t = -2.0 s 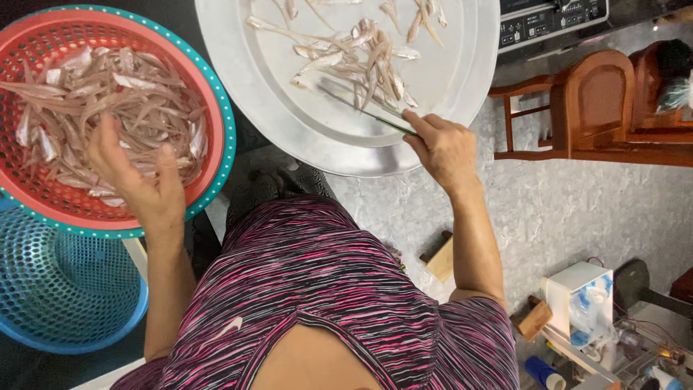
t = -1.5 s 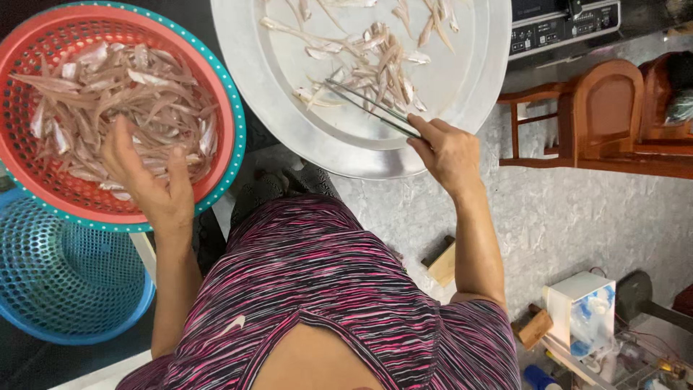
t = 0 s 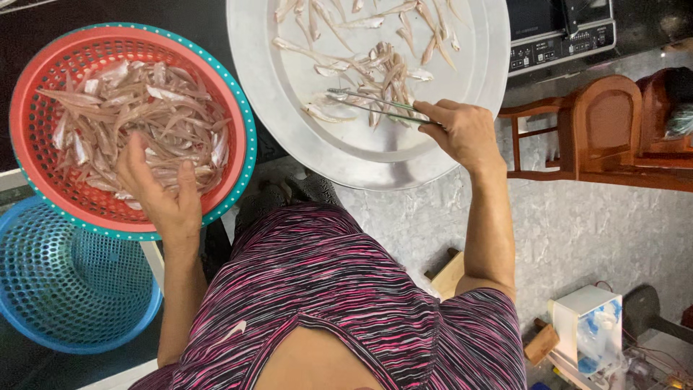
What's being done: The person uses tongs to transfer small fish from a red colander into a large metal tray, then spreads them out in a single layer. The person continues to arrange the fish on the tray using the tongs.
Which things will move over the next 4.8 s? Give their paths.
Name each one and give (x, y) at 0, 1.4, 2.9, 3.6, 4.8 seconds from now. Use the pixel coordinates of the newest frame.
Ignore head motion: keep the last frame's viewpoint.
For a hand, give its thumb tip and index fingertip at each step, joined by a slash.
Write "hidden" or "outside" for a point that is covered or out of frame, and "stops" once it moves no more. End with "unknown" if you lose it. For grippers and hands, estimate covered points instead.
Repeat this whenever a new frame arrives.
metal tongs with green grips: (383, 106) (386, 74) (287, 34) (334, 55) (329, 60)
left hand: (190, 162)/(137, 138) (193, 165)/(140, 140) (229, 124)/(187, 96) (263, 115)/(238, 87) (254, 138)/(224, 115)
right hand: (420, 127)/(417, 105) (416, 101)/(417, 78) (332, 58)/(324, 30) (376, 76)/(369, 48) (382, 70)/(368, 43)

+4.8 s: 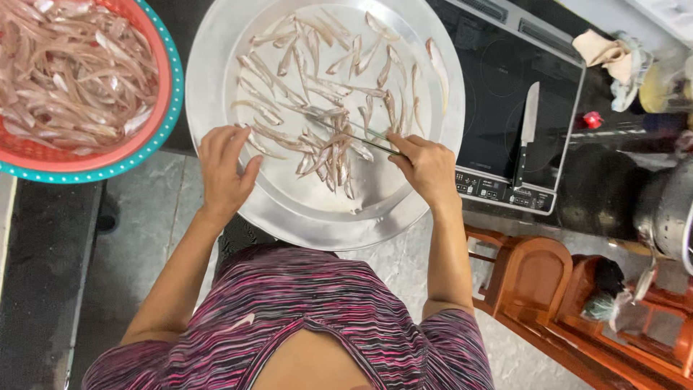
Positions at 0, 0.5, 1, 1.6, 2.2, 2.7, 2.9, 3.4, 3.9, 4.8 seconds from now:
metal tongs with green grips: (355, 132) (367, 131) (375, 145) (338, 169) (338, 183) (323, 178) (323, 199) (333, 193) (330, 204) (352, 202)
left hand: (261, 160)/(248, 130) (239, 153)/(221, 122) (229, 149)/(210, 116) (230, 148)/(210, 116) (232, 146)/(212, 115) (229, 144)/(212, 117) (226, 144)/(212, 119) (224, 141)/(213, 117) stops
right hand: (392, 160)/(391, 136) (397, 156)/(396, 132) (391, 179)/(398, 163) (368, 207)/(369, 183) (367, 221)/(370, 196) (354, 210)/(355, 188) (352, 224)/(350, 201) (366, 218)/(364, 199) (354, 234)/(354, 212) (377, 234)/(381, 211)

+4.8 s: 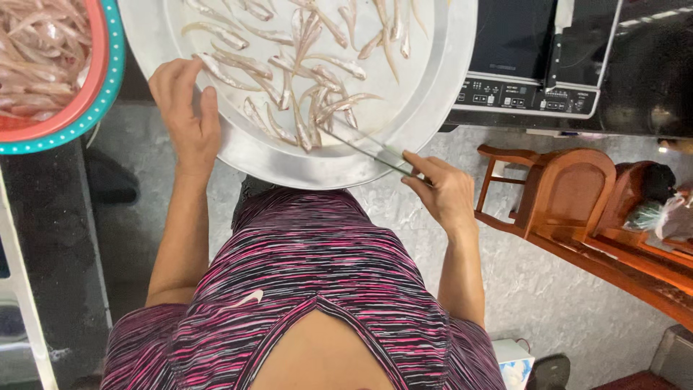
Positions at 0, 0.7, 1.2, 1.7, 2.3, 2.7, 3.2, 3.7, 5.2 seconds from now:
metal tongs with green grips: (371, 148) (382, 129) (409, 142) (425, 150) (396, 137) (400, 141) (408, 136) (433, 146) (404, 161)
right hand: (402, 182)/(405, 156) (419, 166)/(422, 138) (442, 174)/(446, 150) (462, 176)/(463, 152) (434, 160)/(434, 137) (437, 169)/(438, 146) (433, 171)/(440, 151) (453, 182)/(463, 160) (428, 195)/(435, 172)

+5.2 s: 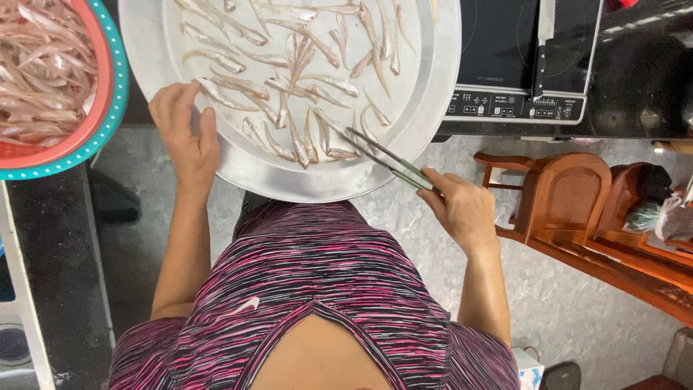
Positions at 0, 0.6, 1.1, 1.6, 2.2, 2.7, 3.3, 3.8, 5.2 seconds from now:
metal tongs with green grips: (392, 161) (348, 106) (353, 98) (348, 128) (359, 124) (257, 95) (85, 31) (10, 22) (366, 25)
left hand: (211, 112)/(197, 85) (214, 113)/(199, 87) (213, 114)/(197, 88) (213, 115)/(197, 90) (195, 119)/(179, 100) (148, 157)/(129, 141) (8, 134)/outside (6, 132)/outside (146, 84)/(68, 39)
right hand: (417, 194)/(423, 171) (382, 144)/(384, 116) (388, 135)/(390, 107) (386, 162)/(384, 135) (395, 157)/(397, 132) (301, 121)/(293, 87) (114, 23)/(136, 14) (61, 40)/(79, 40) (389, 78)/(399, 61)

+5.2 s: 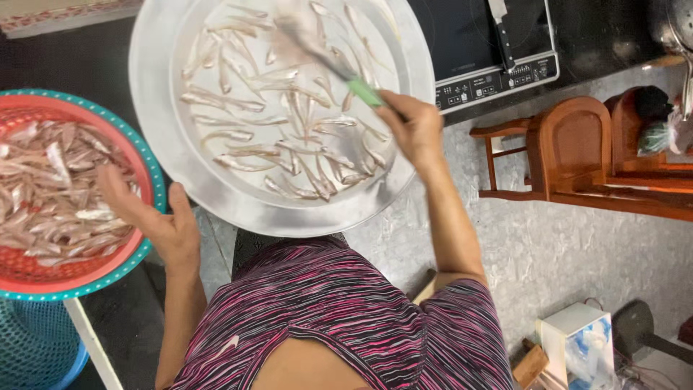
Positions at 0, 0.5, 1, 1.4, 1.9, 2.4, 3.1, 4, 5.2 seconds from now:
metal tongs with green grips: (341, 70) (409, 130) (406, 127) (409, 75) (411, 135) (403, 118) (393, 66) (391, 100) (395, 137)
bunch of small fish: (295, 32) (371, 101) (357, 97) (357, 97) (357, 97) (357, 97) (357, 97) (357, 97) hidden
left hand: (178, 185)/(112, 173) (199, 180)/(142, 162) (208, 179)/(154, 160) (203, 183)/(144, 164) (194, 182)/(136, 164) (195, 183)/(137, 165) (186, 188)/(126, 174) (187, 188)/(125, 175) (189, 182)/(128, 168)
right hand: (376, 108)/(380, 90) (432, 163)/(440, 149) (430, 158)/(437, 145) (427, 112)/(438, 93) (431, 161)/(440, 145) (421, 151)/(429, 135) (417, 107)/(426, 89) (416, 131)/(426, 111) (423, 166)/(428, 143)

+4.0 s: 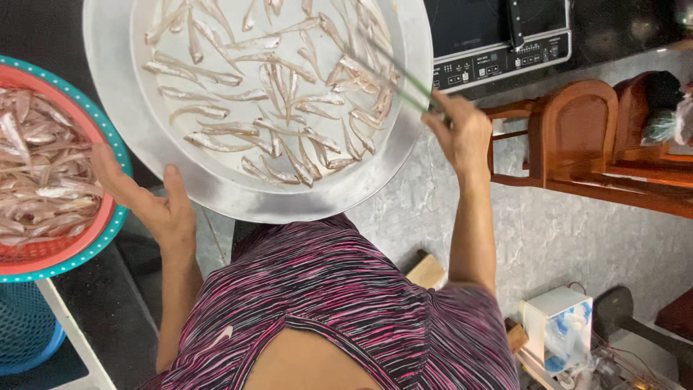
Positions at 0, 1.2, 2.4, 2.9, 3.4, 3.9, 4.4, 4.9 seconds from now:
metal tongs with green grips: (395, 76) (398, 116) (422, 103) (401, 105) (333, 89) (342, 83) (401, 122) (393, 120)
left hand: (174, 167)/(105, 151) (176, 160)/(109, 144) (275, 119)/(260, 80) (252, 120)/(229, 83) (235, 133)/(213, 101) (238, 132)/(218, 102) (245, 126)/(226, 96) (245, 129)/(225, 100)
right hand: (421, 111)/(433, 90) (426, 149)/(433, 125) (438, 146)/(455, 125) (423, 145)/(434, 126) (366, 126)/(371, 102) (374, 121)/(379, 97) (428, 156)/(439, 136) (424, 156)/(432, 135)

